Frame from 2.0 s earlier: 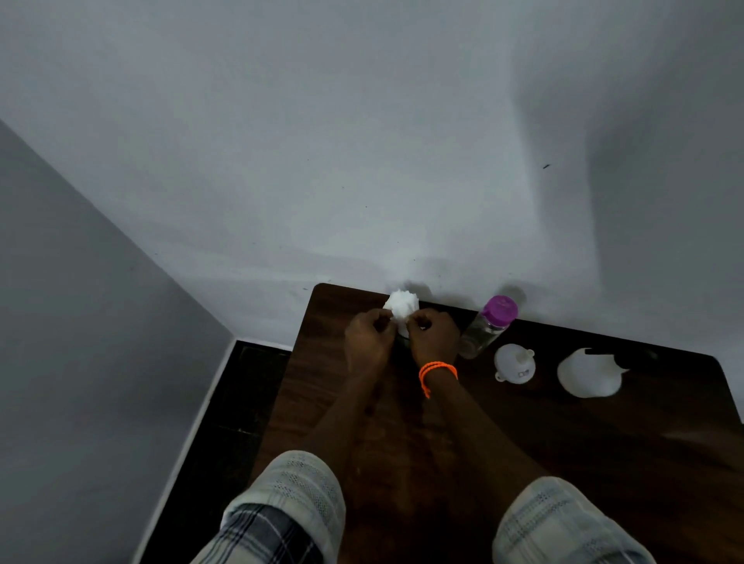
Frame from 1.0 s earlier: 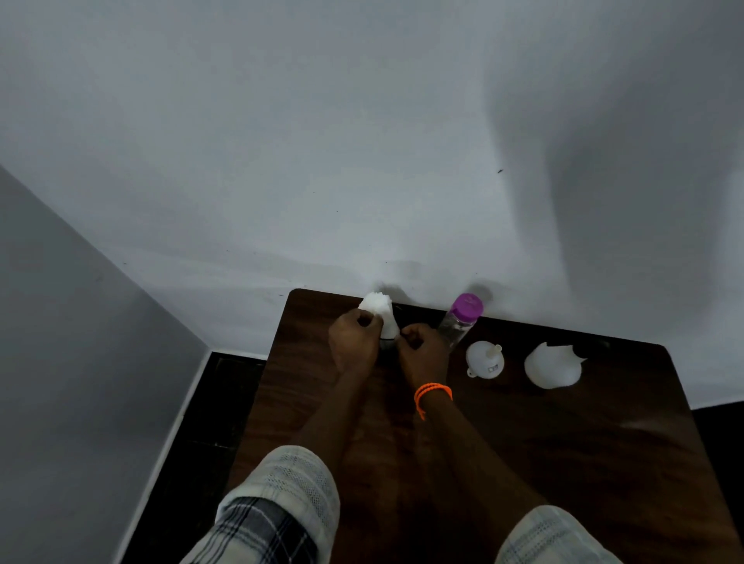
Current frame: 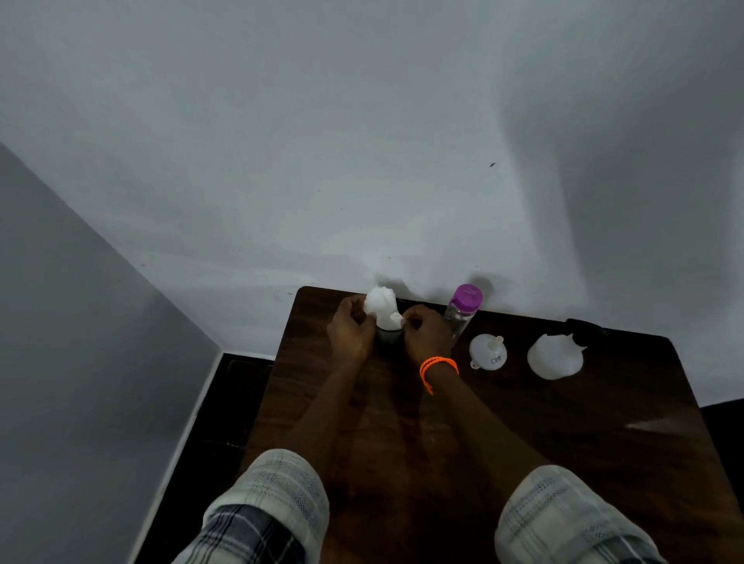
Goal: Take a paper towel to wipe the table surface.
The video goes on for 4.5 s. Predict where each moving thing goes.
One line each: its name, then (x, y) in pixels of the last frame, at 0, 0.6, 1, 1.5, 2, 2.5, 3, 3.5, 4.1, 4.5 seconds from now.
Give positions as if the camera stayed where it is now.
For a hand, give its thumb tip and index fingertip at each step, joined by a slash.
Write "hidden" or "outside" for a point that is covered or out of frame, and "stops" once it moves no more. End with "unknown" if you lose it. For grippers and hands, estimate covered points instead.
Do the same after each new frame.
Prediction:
folded white paper towel: (392, 314) (396, 309) (357, 354) (337, 375) (330, 354) (319, 351) (284, 423) (270, 508) (340, 445) (346, 365)
left hand: (371, 317)/(365, 303) (388, 332)/(386, 331) (332, 358)/(329, 353) (329, 408)/(325, 378) (321, 373)/(318, 349) (312, 370)/(306, 344) (276, 473)/(271, 459) outside/(267, 561) (327, 476)/(325, 444) (335, 391)/(334, 365)
right hand: (407, 324)/(402, 322) (415, 293)/(416, 292) (384, 352)/(386, 350) (338, 408)/(339, 377) (325, 378)/(331, 353) (314, 379)/(318, 353) (278, 463)/(282, 427) outside/(274, 538) (339, 492)/(340, 456) (344, 397)/(347, 375)

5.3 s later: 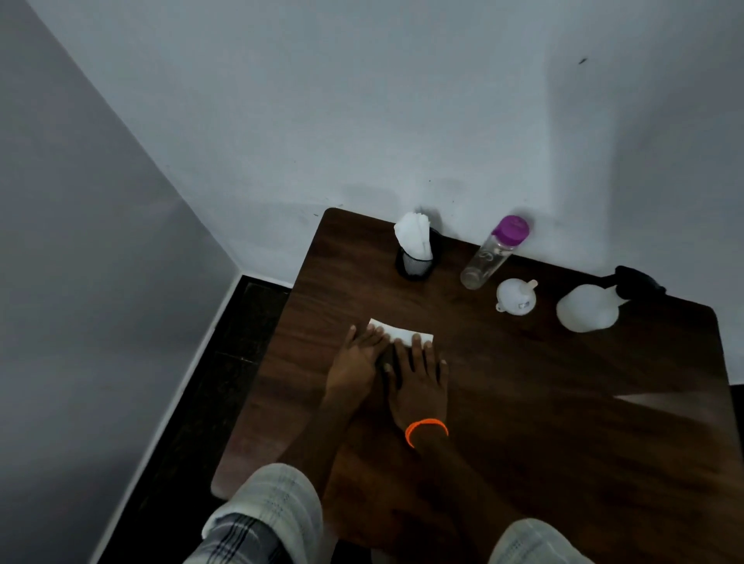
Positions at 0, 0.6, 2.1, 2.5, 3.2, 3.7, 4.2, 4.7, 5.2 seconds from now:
folded white paper towel: (401, 335) (396, 438) (473, 308) (478, 367) (506, 493) (528, 419) (551, 339) (612, 358) (590, 424)
left hand: (381, 360)/(386, 336) (385, 493)/(384, 465) (456, 324)/(461, 304) (460, 383)/(464, 359) (507, 551)/(493, 489) (521, 445)/(510, 421) (528, 359)/(535, 334) (597, 378)/(599, 353) (566, 442)/(569, 413)
right hand: (392, 369)/(401, 342) (399, 486)/(400, 449) (459, 336)/(472, 315) (467, 399)/(476, 376) (500, 545)/(502, 507) (516, 458)/(523, 429) (544, 365)/(548, 348) (607, 380)/(609, 366) (576, 456)/(584, 434)

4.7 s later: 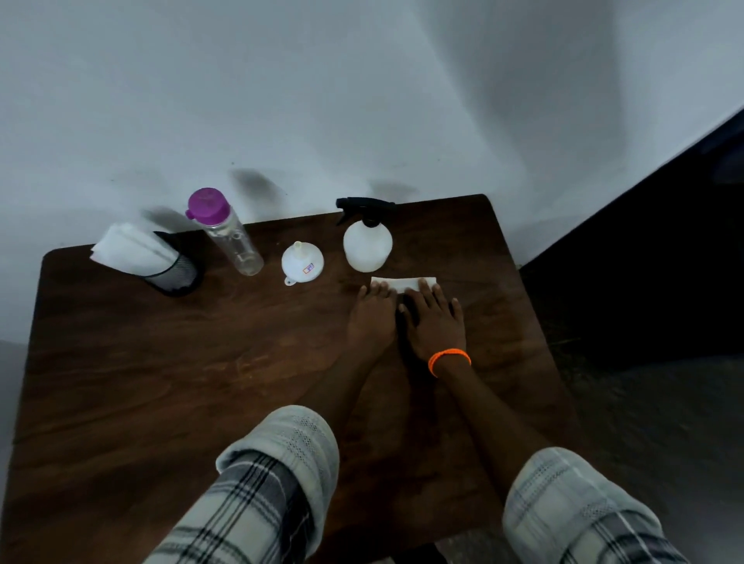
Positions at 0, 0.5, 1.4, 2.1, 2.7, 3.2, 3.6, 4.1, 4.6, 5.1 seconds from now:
folded white paper towel: (403, 285) (401, 358) (448, 351) (443, 301) (451, 444) (285, 500) (129, 547) outside outside (356, 508)
left hand: (394, 311)/(392, 285) (383, 387)/(384, 357) (440, 390)/(436, 358) (441, 321)/(431, 315) (443, 496)/(429, 457) (252, 551)/(263, 515) outside outside outside outside/(322, 553)
right hand: (405, 308)/(408, 292) (396, 396)/(402, 369) (453, 384)/(453, 362) (454, 331)/(448, 309) (442, 501)/(450, 464) outside/(292, 523) outside outside outside outside/(370, 524)

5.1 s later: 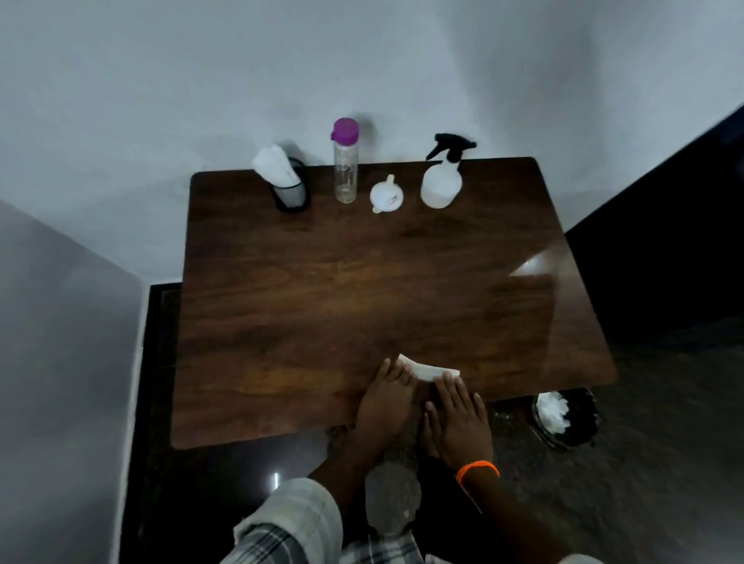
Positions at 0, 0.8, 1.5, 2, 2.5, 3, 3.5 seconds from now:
folded white paper towel: (428, 371) (336, 322) (374, 375) (375, 375) (370, 383) (426, 365) (535, 360)
left hand: (403, 407)/(399, 403) (321, 347)/(321, 332) (364, 409)/(366, 392) (362, 405)/(359, 371) (366, 392)/(348, 368) (424, 369)/(417, 348) (527, 353)/(528, 360)
right hand: (430, 410)/(436, 386) (339, 352)/(344, 329) (390, 393)/(392, 378) (379, 402)/(382, 382) (368, 392)/(364, 385) (434, 369)/(433, 362) (531, 366)/(540, 353)

